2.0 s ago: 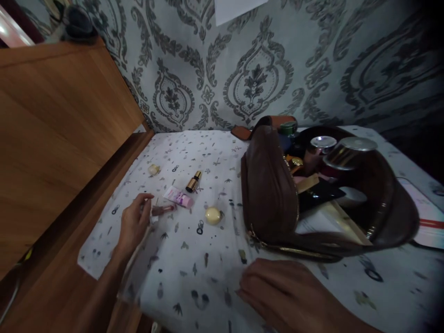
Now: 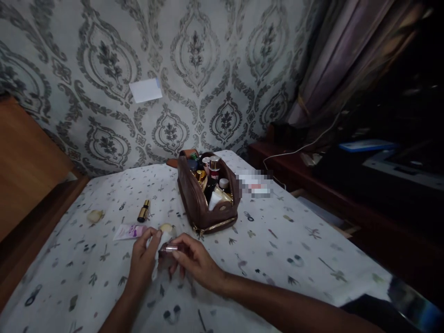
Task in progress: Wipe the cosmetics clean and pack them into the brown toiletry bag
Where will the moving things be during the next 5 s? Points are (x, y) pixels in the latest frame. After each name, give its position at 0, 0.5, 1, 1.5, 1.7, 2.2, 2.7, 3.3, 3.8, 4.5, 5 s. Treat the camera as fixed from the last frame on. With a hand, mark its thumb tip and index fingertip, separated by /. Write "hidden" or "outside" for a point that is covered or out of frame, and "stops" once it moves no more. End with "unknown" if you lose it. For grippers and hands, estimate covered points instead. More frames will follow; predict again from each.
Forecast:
pink lip gloss tube: (169, 249) (163, 250) (168, 251) (173, 257) (180, 255) (178, 256) (175, 254) (177, 253) (220, 224) (225, 150) (212, 143)
white cleaning wipe: (158, 250) (155, 247) (155, 246) (159, 254) (166, 262) (164, 261) (154, 259) (157, 258) (174, 233) (192, 155) (198, 150)
left hand: (161, 230)/(158, 243) (159, 227)/(156, 237) (154, 229)/(153, 240) (159, 232)/(157, 238) (171, 236)/(168, 240) (171, 237)/(174, 246) (159, 235)/(161, 243) (164, 234)/(161, 233) (180, 218)/(176, 225) (196, 149)/(196, 147) (212, 136)/(211, 139)
right hand: (172, 252)/(170, 250) (171, 253)/(169, 244) (168, 258)/(171, 253) (167, 273)/(171, 261) (171, 265)/(172, 252) (171, 261)/(172, 253) (169, 259)/(168, 253) (173, 266)/(171, 258) (225, 237)/(215, 223) (226, 158)/(224, 148) (212, 151)/(211, 140)

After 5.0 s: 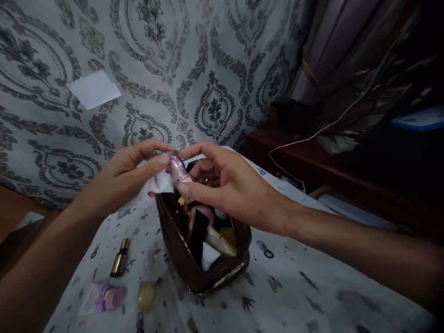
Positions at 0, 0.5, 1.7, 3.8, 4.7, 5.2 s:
pink lip gloss tube: (178, 169) (185, 172) (193, 187) hidden (187, 183) (187, 183)
white cleaning wipe: (155, 186) hidden (156, 188) (171, 188) (162, 173) (90, 253)
right hand: (178, 186)/(176, 162) (182, 191)/(177, 170) (189, 200)/(194, 202) (253, 181)/(249, 185) (264, 191)/(261, 194) (268, 225)/(261, 225)

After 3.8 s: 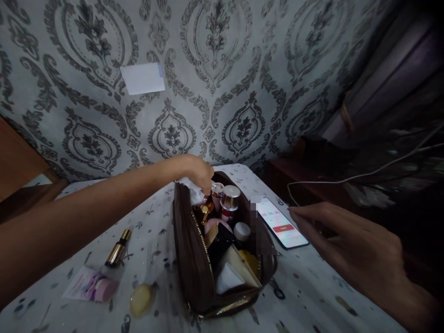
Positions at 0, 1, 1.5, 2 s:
white cleaning wipe: (194, 191) (190, 174) (101, 235) outside
left hand: (207, 196)/(202, 190) (202, 169)/(206, 169) (140, 192)/(139, 191) outside
right hand: (298, 213)/(291, 216) (308, 227)/(301, 229) (316, 269)/(303, 265) outside

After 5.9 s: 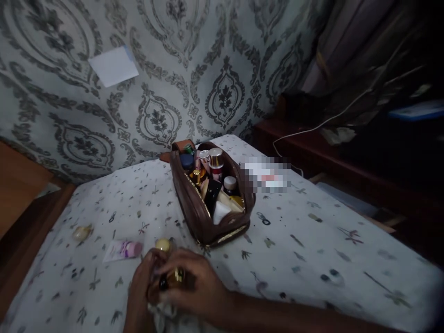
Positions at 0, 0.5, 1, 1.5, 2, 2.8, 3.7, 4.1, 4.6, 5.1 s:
white cleaning wipe: (162, 310) (151, 288) (166, 276) (155, 297) (153, 318) (153, 299) (164, 291) (154, 298) (158, 289) (142, 286)
small gold and black bottle: (169, 279) (163, 267) (167, 282) (172, 299) (167, 290) (163, 295) (174, 283) (171, 278) (173, 266) (175, 270)
left hand: (157, 251)/(167, 260) (147, 268)/(157, 255) (167, 271)/(173, 261) (158, 265)/(164, 260) (157, 263)/(160, 266) (149, 260)/(161, 268) (183, 291)/(181, 276) (171, 301)/(171, 260) (164, 281)/(169, 258) (149, 268)/(154, 273)
right hand: (158, 301)/(158, 276) (163, 284)/(169, 288) (170, 286)/(171, 278) (159, 328)/(156, 302) (170, 308)/(157, 285) (165, 305)/(161, 287) (172, 299)/(175, 286) (180, 297)/(169, 277) (167, 307)/(174, 282) (167, 294)/(172, 275)

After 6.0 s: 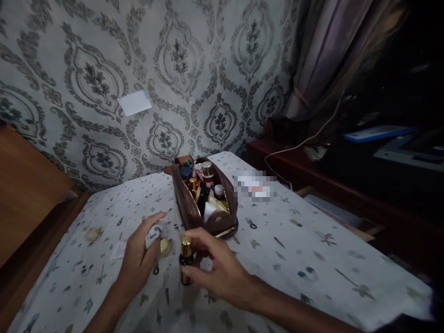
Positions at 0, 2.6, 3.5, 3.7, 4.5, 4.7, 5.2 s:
pink lip gloss tube: (194, 173) (194, 173) (194, 173) (194, 173) (194, 173) (195, 172) (185, 163)
white cleaning wipe: (153, 238) hidden (181, 192) (183, 190) (179, 188) stops
right hand: (183, 270)/(178, 246) (187, 171)/(191, 172) (188, 174)/(184, 179) (189, 173)/(183, 179) (193, 168)/(193, 167) (193, 167)/(192, 166) (182, 162)/(181, 160)

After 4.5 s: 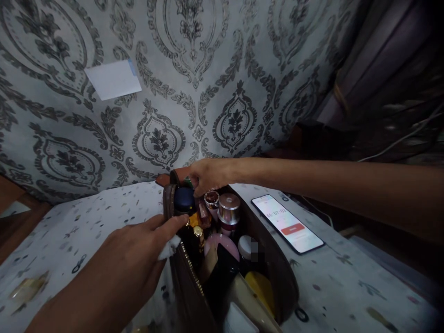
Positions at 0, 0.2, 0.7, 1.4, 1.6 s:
pink lip gloss tube: (203, 208) (200, 205) (185, 191) hidden hidden
white cleaning wipe: (169, 248) (169, 249) (166, 249) (164, 249) (157, 244)
left hand: (156, 246)/(192, 217) (157, 248)/(189, 217) (150, 252)/(188, 218) (152, 251)/(187, 211) (150, 247)/(165, 201)
right hand: (196, 195)/(197, 193) (196, 193)/(196, 191) (179, 185)/(178, 182) (191, 179)/(190, 181) (213, 168)/(209, 171)

